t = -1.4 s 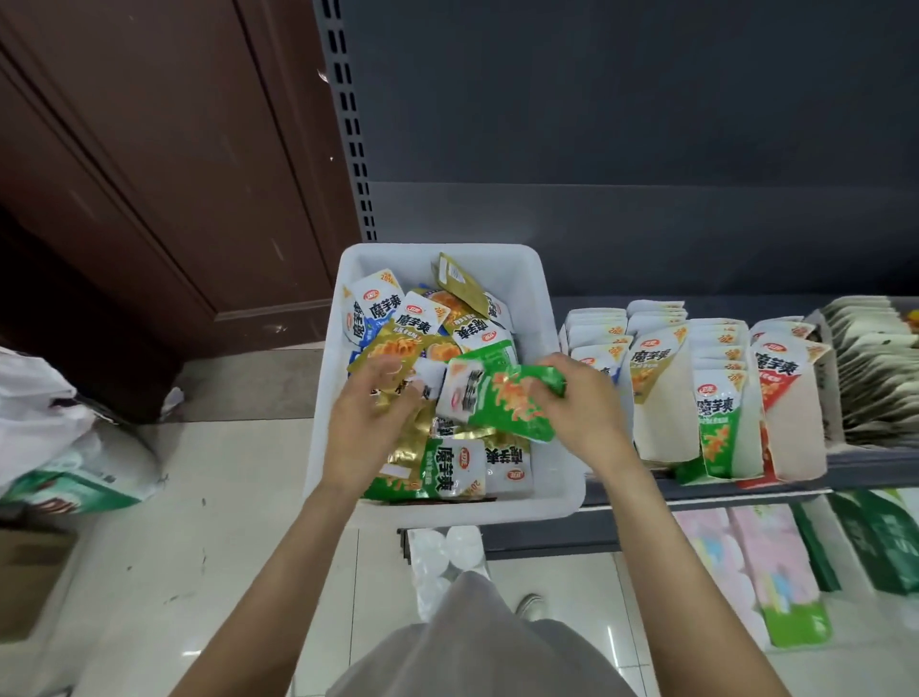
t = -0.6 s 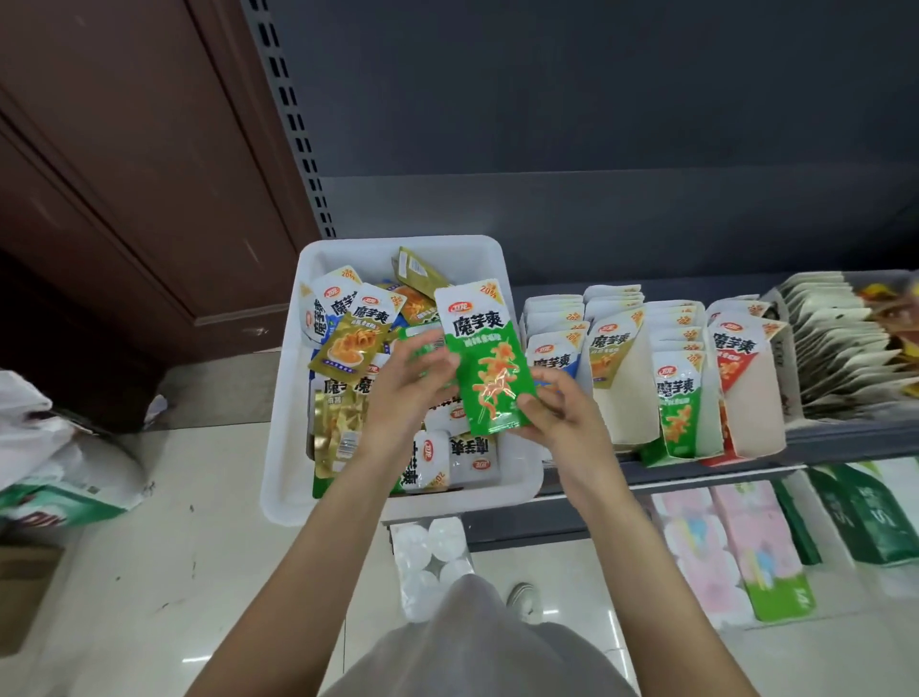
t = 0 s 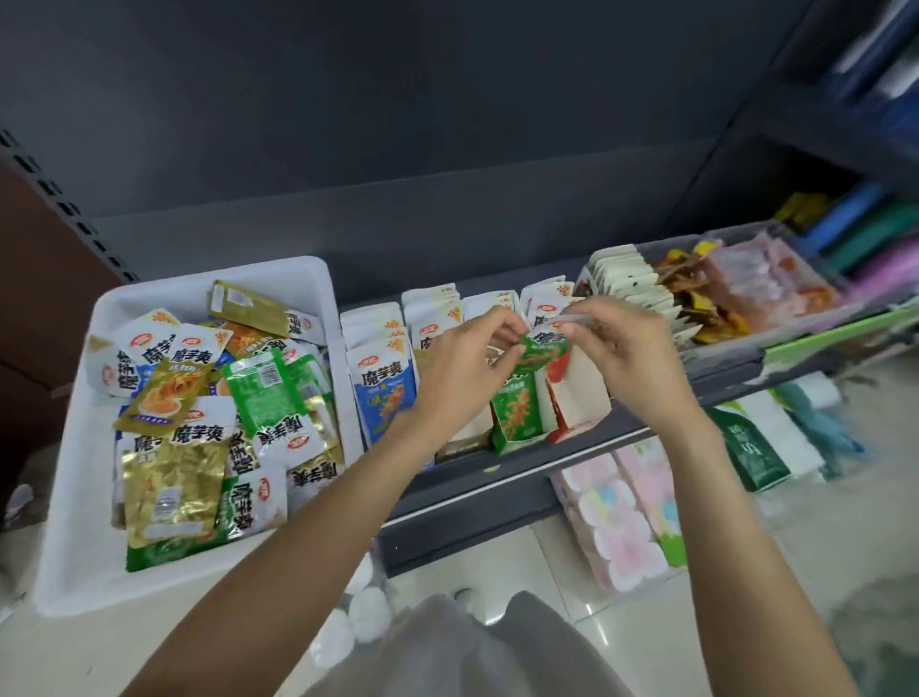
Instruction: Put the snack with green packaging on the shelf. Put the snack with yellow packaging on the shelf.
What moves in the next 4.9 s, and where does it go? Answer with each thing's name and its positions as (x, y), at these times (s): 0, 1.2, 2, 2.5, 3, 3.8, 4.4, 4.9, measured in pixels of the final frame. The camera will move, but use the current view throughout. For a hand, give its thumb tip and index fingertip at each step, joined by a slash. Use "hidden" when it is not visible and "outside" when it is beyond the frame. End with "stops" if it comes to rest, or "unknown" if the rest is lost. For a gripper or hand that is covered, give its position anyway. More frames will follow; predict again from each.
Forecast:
green snack packet: (543, 342) (509, 390) (509, 390) (509, 390) (509, 390) (509, 390) hidden hidden
green snack packet: (273, 407) (273, 407) (254, 393) (210, 415) (302, 389) (563, 350) (513, 396) (513, 396)
yellow-gold snack packet: hidden hidden hidden hidden hidden (287, 434) (287, 434) (260, 434)
left hand: (520, 348)/(524, 334) (206, 461)/(192, 420) (211, 464)/(195, 421) (96, 377)/(138, 353) (289, 411)/(295, 374) (476, 416)/(481, 392) (472, 398)/(477, 364) (229, 429)/(228, 401)
right hand: (561, 324)/(555, 319) (310, 435)/(235, 396) (272, 440)/(269, 413) (269, 349)/(243, 353) (368, 327)/(352, 335) (597, 335)/(611, 323) (524, 375)/(539, 325) (294, 430)/(279, 423)

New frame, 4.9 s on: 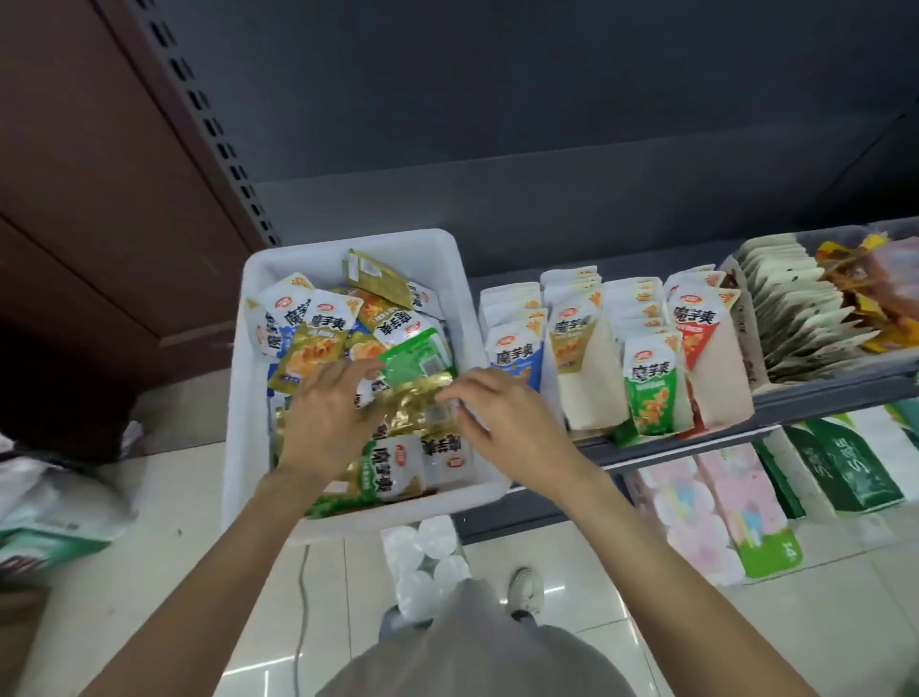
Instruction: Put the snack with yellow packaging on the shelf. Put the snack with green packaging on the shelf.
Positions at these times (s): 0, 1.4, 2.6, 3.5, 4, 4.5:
yellow-gold snack packet: (412, 404) (474, 381) (581, 339) stops
green snack packet: (412, 359) (412, 359) (412, 359) (400, 389) (439, 351) (639, 375)
left hand: (382, 396)/(379, 369) (455, 362)/(453, 338) (567, 386)/(552, 348) (374, 418)/(347, 373) (384, 373)/(362, 350) (605, 401)/(602, 378)
right hand: (457, 404)/(440, 396) (464, 451)/(478, 409) (611, 305)/(609, 281) (428, 388)/(392, 358) (467, 354)/(460, 349) (668, 360)/(697, 328)

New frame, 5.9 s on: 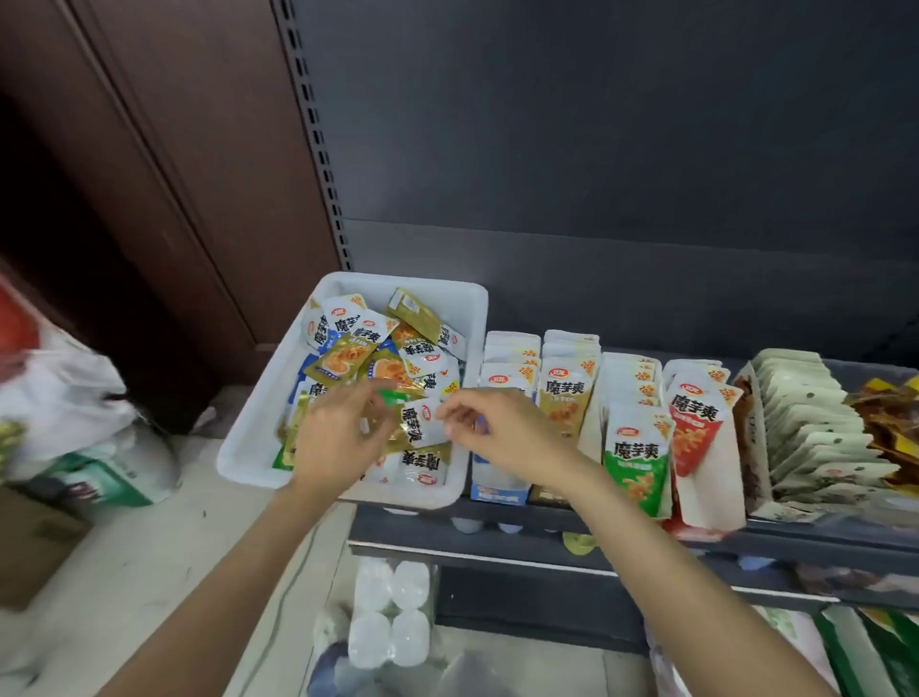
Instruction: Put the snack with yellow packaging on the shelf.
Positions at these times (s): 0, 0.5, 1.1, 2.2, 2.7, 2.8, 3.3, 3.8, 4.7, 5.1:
yellow-gold snack packet: (406, 427) (388, 428) (442, 388) (570, 398) (553, 390) (553, 390) (553, 390) (553, 390) hidden hidden
yellow-gold snack packet: (424, 461) (424, 461) (424, 461) (424, 461) (424, 461) (418, 435) (417, 409) (467, 368) (574, 388) (571, 405)
left hand: (394, 409)/(393, 388) (392, 454)/(384, 404) (441, 396)/(446, 376) (555, 397)/(559, 364) (401, 390)/(404, 381) (368, 413)/(372, 400) (382, 400)/(382, 394) (460, 340)/(452, 314) (561, 369)/(573, 358) (545, 372)/(559, 357)
right hand: (448, 424)/(434, 415) (427, 435)/(406, 397) (481, 326)/(472, 334) (575, 364)/(587, 363) (452, 390)/(442, 377) (424, 413)/(409, 401) (421, 387)/(419, 394) (469, 363)/(470, 361) (598, 367)/(593, 334) (598, 370)/(600, 369)

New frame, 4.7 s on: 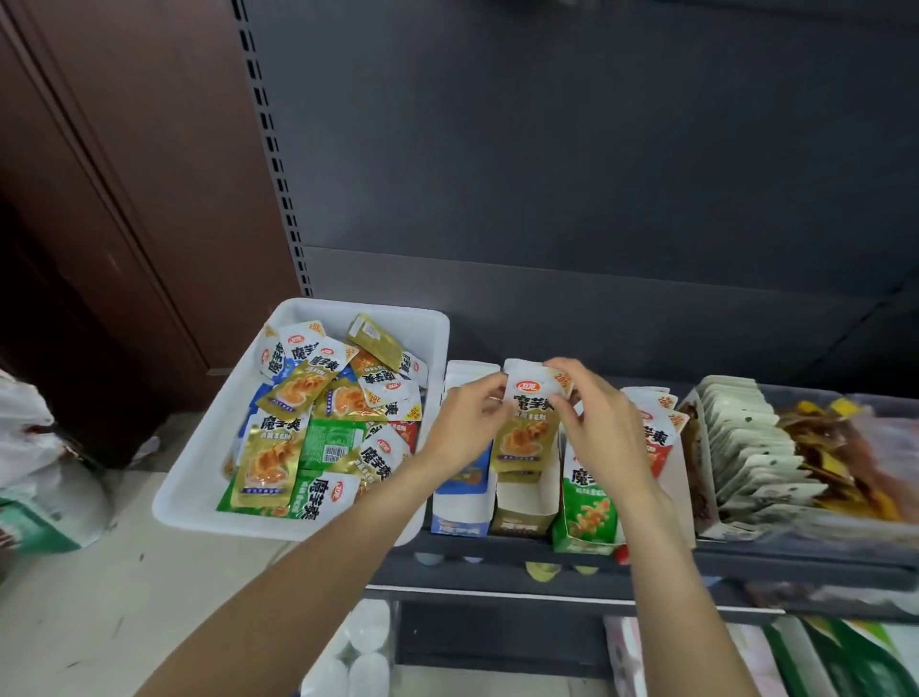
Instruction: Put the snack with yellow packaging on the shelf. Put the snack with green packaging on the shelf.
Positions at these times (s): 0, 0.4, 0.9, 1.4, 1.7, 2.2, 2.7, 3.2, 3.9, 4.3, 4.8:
yellow-gold snack packet: (528, 417) (527, 433) stops
green snack packet: (316, 497) (316, 497) (317, 493) (318, 488) (338, 458) (508, 443) (614, 482) (593, 494) (581, 499) stops
yellow-gold snack packet: (366, 463) (366, 463) (366, 463) (366, 463) (366, 463) (366, 463) (366, 463) (366, 463) (366, 463) (334, 477) (481, 404)
left hand: (516, 398)/(527, 388) (501, 400)/(514, 386) (401, 413)/(407, 395) (315, 489)/(324, 452) (332, 449)/(325, 433) (489, 451)/(492, 423) (584, 483)/(583, 475) (556, 465)/(560, 438) (347, 472)/(334, 433) (350, 472)/(350, 459) (470, 412)/(466, 400)
right hand: (552, 396)/(546, 364) (553, 398)/(554, 397) (461, 409)/(454, 402) (346, 465)/(346, 457) (359, 403)/(358, 409) (547, 406)/(541, 399) (639, 447)/(631, 445) (615, 468)/(629, 453) (381, 447)/(374, 433) (382, 421)/(378, 422) (512, 401)/(510, 393)

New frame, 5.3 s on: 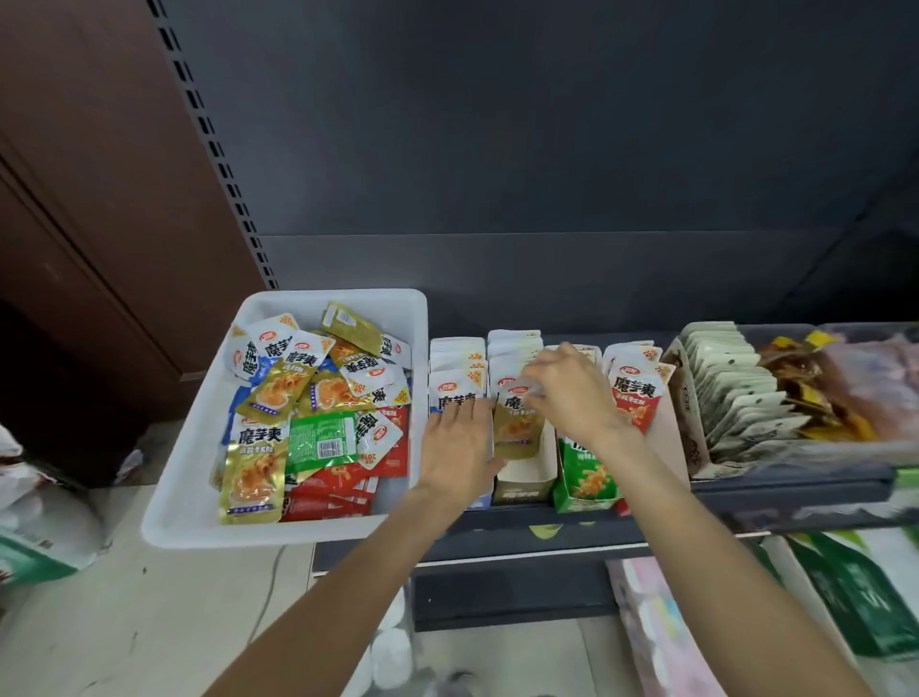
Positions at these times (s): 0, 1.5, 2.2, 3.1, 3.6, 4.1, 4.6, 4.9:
green snack packet: (320, 443) (319, 431) (563, 423) (593, 453) (586, 448) stops
yellow-gold snack packet: hidden hidden (316, 444) (316, 444) (316, 444) (316, 444) (311, 437) (346, 393)
left hand: (508, 446)/(490, 395) (277, 409)/(261, 376) (545, 440)/(542, 427) (569, 426)/(564, 406) (523, 426)/(523, 406) (291, 458)/(269, 426) (312, 452)/(303, 410) (275, 395)/(274, 390)
right hand: (526, 387)/(526, 376) (350, 408)/(344, 396) (565, 433)/(593, 401) (604, 447)/(628, 427) (617, 432)/(645, 405) (335, 435)/(329, 416) (335, 423)/(333, 421) (401, 381)/(392, 381)

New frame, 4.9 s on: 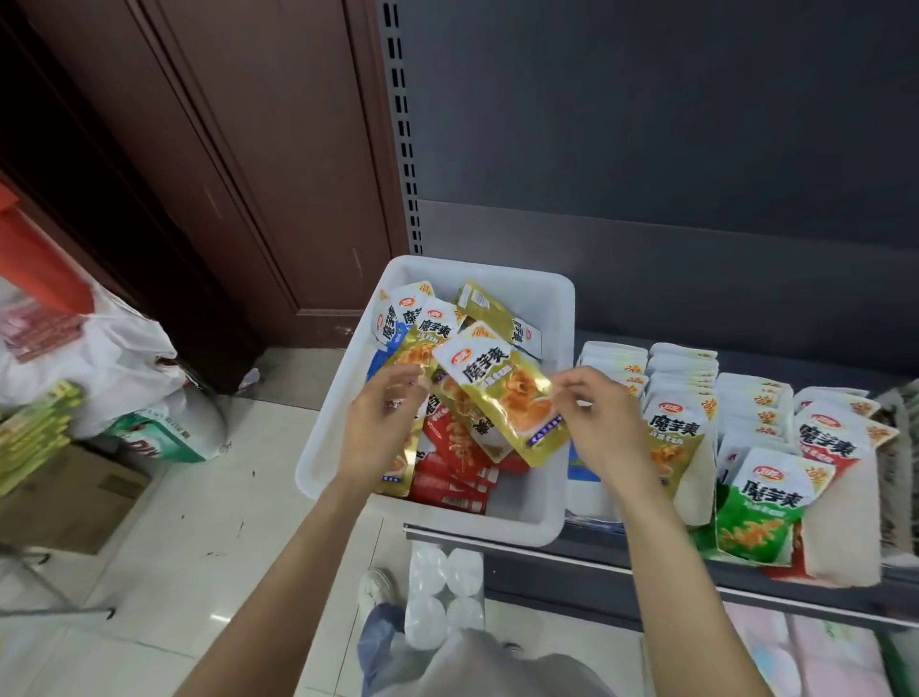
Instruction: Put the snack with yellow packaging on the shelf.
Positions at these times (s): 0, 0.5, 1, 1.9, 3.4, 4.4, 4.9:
yellow-gold snack packet: (503, 392) (657, 425) (712, 450) (695, 476) (695, 476) hidden hidden
yellow-gold snack packet: (471, 418) (471, 418) (471, 418) (471, 418) (703, 432) (669, 450) (669, 450)
left hand: (425, 376)/(422, 369) (642, 406)/(650, 370) (685, 427)/(691, 399) (444, 427)/(445, 405) (670, 437)/(665, 426) (431, 395)/(409, 358) (396, 362)/(406, 356)
right hand: (556, 387)/(546, 385) (664, 401)/(698, 319) (718, 413)/(720, 398) (494, 402)/(498, 394) (742, 415)/(743, 405) (463, 417)/(463, 373) (444, 380)/(457, 356)

